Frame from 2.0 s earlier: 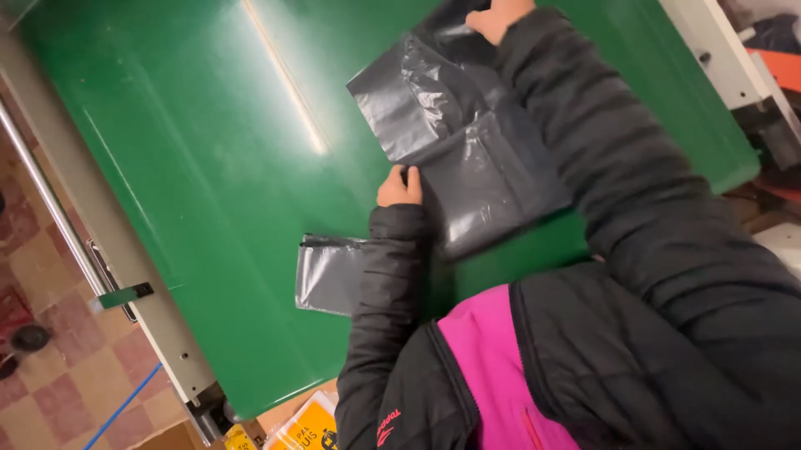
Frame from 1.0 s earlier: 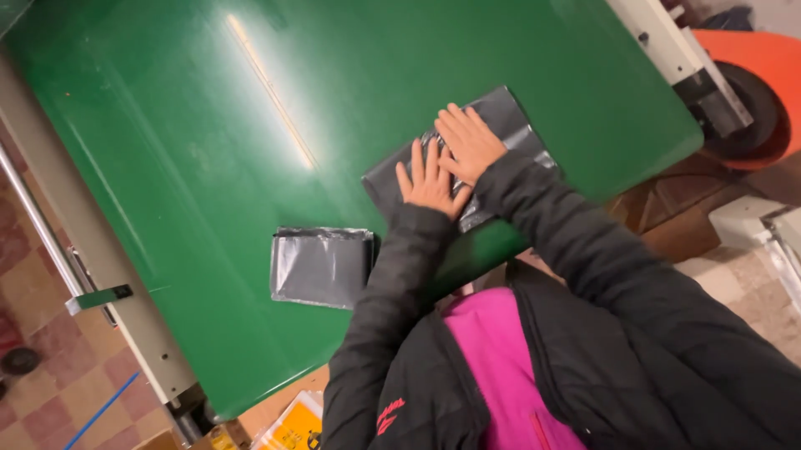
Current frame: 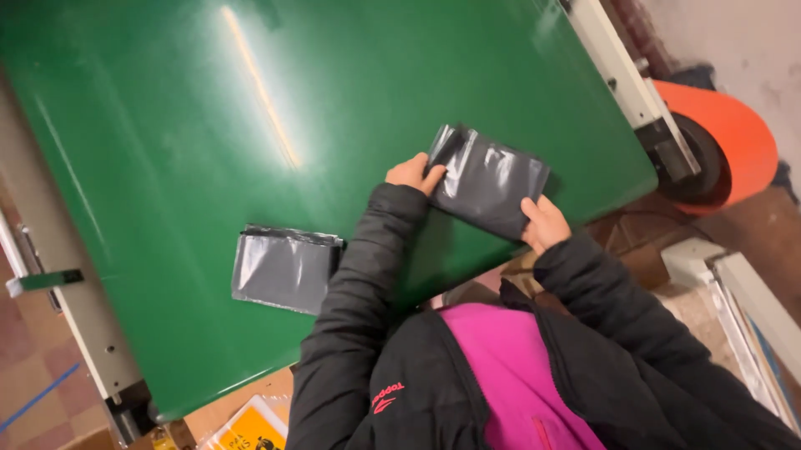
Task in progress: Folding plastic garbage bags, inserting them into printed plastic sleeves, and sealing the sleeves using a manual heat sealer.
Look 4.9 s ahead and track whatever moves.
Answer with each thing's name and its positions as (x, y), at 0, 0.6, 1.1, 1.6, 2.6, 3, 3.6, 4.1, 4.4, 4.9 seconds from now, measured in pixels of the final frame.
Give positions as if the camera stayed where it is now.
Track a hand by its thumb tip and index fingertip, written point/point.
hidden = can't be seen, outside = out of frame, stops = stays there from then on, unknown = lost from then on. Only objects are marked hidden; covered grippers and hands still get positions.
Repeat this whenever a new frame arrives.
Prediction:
black garbage bag bundle: (486, 181) (463, 175) (490, 180) (515, 183) (463, 237) (441, 236) (443, 268) hidden hidden hidden
black garbage bag bundle: (285, 269) (285, 269) (285, 269) (285, 269) (285, 269) (285, 269) (285, 269) (288, 279) (317, 260) (392, 205)
yellow printed plastic sleeve: (254, 430) (254, 430) (172, 408) (166, 390) (413, 128) (404, 134) (432, 200) (439, 180) stops
yellow printed plastic sleeve: hidden hidden hidden hidden (210, 436) (210, 436) (210, 436) (210, 436) (210, 436) (179, 400)
left hand: (441, 170)/(426, 170) (404, 247)/(393, 238) (236, 377)/(221, 385) (185, 374)/(191, 370) (458, 183)/(444, 167) (402, 206)/(385, 202) (397, 259)/(389, 258) (270, 242)/(238, 227) (295, 231)/(281, 222) (240, 374)/(225, 379)
right hand: (525, 203)/(514, 190) (483, 165)/(501, 147) unknown

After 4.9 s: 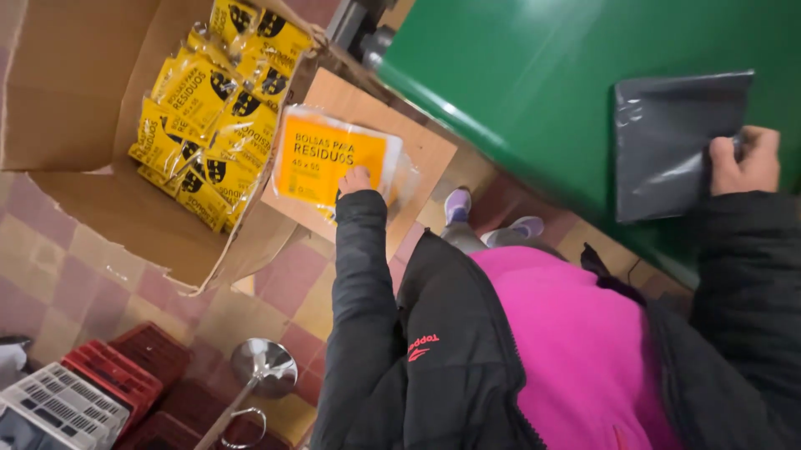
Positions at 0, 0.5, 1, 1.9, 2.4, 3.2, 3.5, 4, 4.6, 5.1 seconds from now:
black garbage bag bundle: (678, 145) (663, 157) (643, 233) (582, 223) (561, 207) hidden hidden hidden hidden hidden
yellow printed plastic sleeve: (333, 162) (333, 185) (587, 75) (646, 95) (573, 111) (789, 108) (792, 90) (766, 115) (764, 130) outside
left hand: (384, 181)/(372, 176) (339, 177)/(345, 177) (581, 139)/(579, 133) (619, 179)/(613, 164) (507, 169)/(506, 168) (699, 161)/(709, 154) (791, 130)/outside (789, 158)/(787, 95) outside outside
right hand: (715, 151)/(731, 142) (689, 168)/(699, 170) (682, 239)/(675, 220) (610, 197)/(624, 186) (623, 165)/(620, 169) outside (794, 160)/(796, 165) outside (797, 181)/outside outside

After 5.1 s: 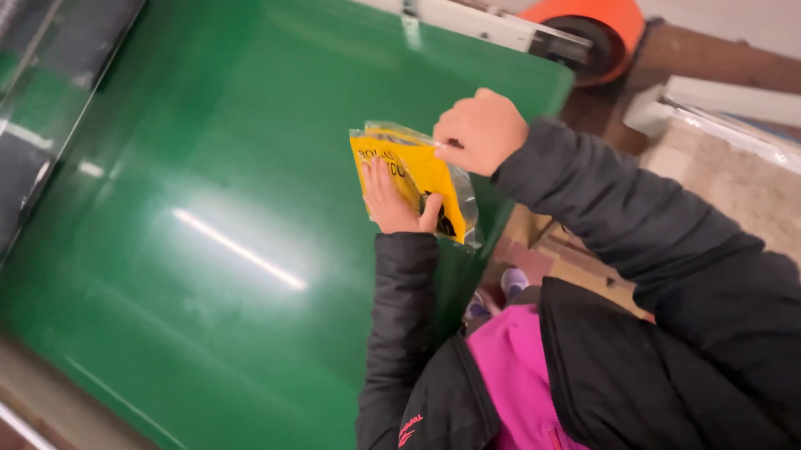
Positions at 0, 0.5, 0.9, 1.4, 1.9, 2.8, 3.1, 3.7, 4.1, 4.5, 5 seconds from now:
yellow printed plastic sleeve: (419, 156) (704, 249) (773, 173) (792, 179) outside outside outside stops
yellow printed plastic sleeve: (411, 185) (690, 236) (737, 166) (699, 152) (706, 134) (748, 123) (740, 132) stops
left hand: (442, 193)/(383, 161) (655, 215)/(667, 186) (734, 125)/(734, 124) (721, 82)/(703, 88) (729, 60)/(708, 66) (795, 153)/outside outside outside (767, 136)/(783, 101) (785, 145)/(791, 97) (794, 142)/(798, 98)
right hand: (442, 156)/(452, 150) (791, 198)/(778, 178) outside outside outside outside outside outside outside outside outside

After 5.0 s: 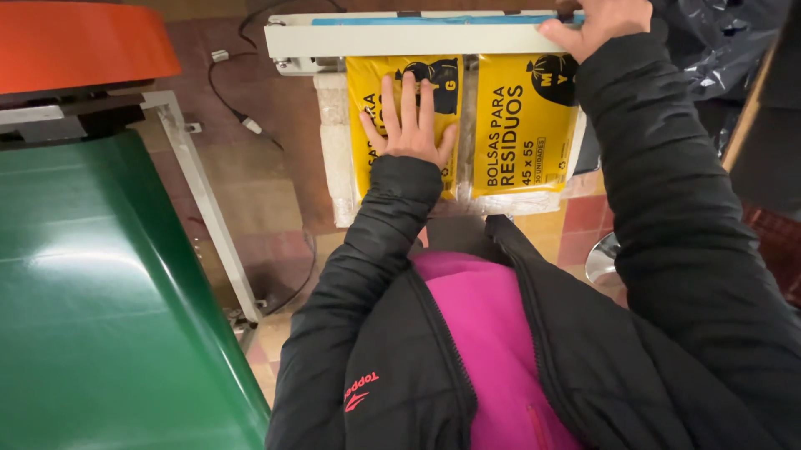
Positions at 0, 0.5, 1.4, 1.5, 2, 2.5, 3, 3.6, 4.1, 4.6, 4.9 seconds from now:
yellow printed plastic sleeve: (526, 125) (526, 125) (526, 125) (526, 125) (526, 125) (526, 125) (499, 132) (379, 419) outside hidden hidden
yellow printed plastic sleeve: (403, 127) (403, 127) (403, 127) (403, 127) (408, 130) (411, 139) (402, 176) (372, 419) outside outside hidden
white heat sealer lever arm: (451, 37) (447, 39) (472, 36) (480, 41) (498, 40) (550, 35) (550, 35) hidden hidden hidden hidden
left hand: (453, 125)/(424, 81) (453, 125)/(426, 83) (423, 121)/(355, 98) (422, 124)/(347, 104) (413, 126)/(357, 119) (404, 139)/(380, 134) (400, 193)/(374, 187) outside outside outside outside
right hand: (555, 34)/(570, 18) (554, 32)/(570, 17) (548, 29)/(566, 12) (545, 31)/(565, 13) (550, 32)/(572, 18) (631, 82)/(621, 95) (521, 130)/(513, 116) (383, 406)/(364, 403) (372, 447)/(366, 443) (401, 371)/(395, 362) (398, 384)/(393, 377)

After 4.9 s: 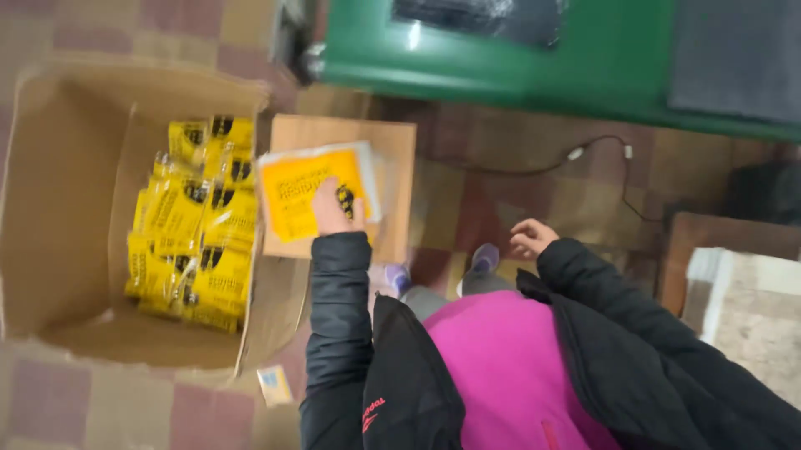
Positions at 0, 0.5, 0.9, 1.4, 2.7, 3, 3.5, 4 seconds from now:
black garbage bag bundle: (478, 18) (424, 2) outside (435, 6) (420, 45) (447, 37) (446, 65) (460, 87)
left hand: (355, 201)/(327, 181) (414, 83)/(415, 58) (399, 92)/(399, 86) (396, 170)/(396, 145) (350, 50)/(344, 51) (385, 30)/(372, 4) (413, 143)/(404, 106) (413, 92)/(412, 94)
right hand: (516, 239)/(513, 233) (519, 112)/(514, 97) (487, 41)/(474, 66) (515, 134)/(540, 141) (494, 33)/(484, 3) (466, 57)/(470, 25) (479, 79)/(488, 41) (491, 118)/(484, 115)

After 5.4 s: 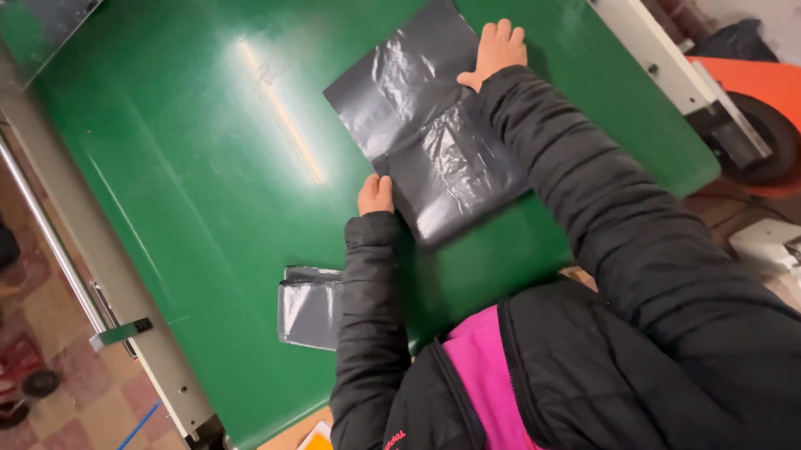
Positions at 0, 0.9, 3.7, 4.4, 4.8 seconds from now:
black garbage bag bundle: (432, 125) (452, 152) (437, 316) (501, 295) (477, 308)
yellow printed plastic sleeve: hidden hidden outside (336, 293) (385, 228)
left hand: (388, 176)/(386, 180) (394, 172)/(396, 178) (246, 384)/(245, 386) (415, 216)/(403, 214) (411, 221)/(402, 218)
right hand: (462, 77)/(492, 33) (541, 134)/(531, 121) (497, 237)/(515, 233) (539, 218)/(534, 201) (503, 265)/(501, 255)

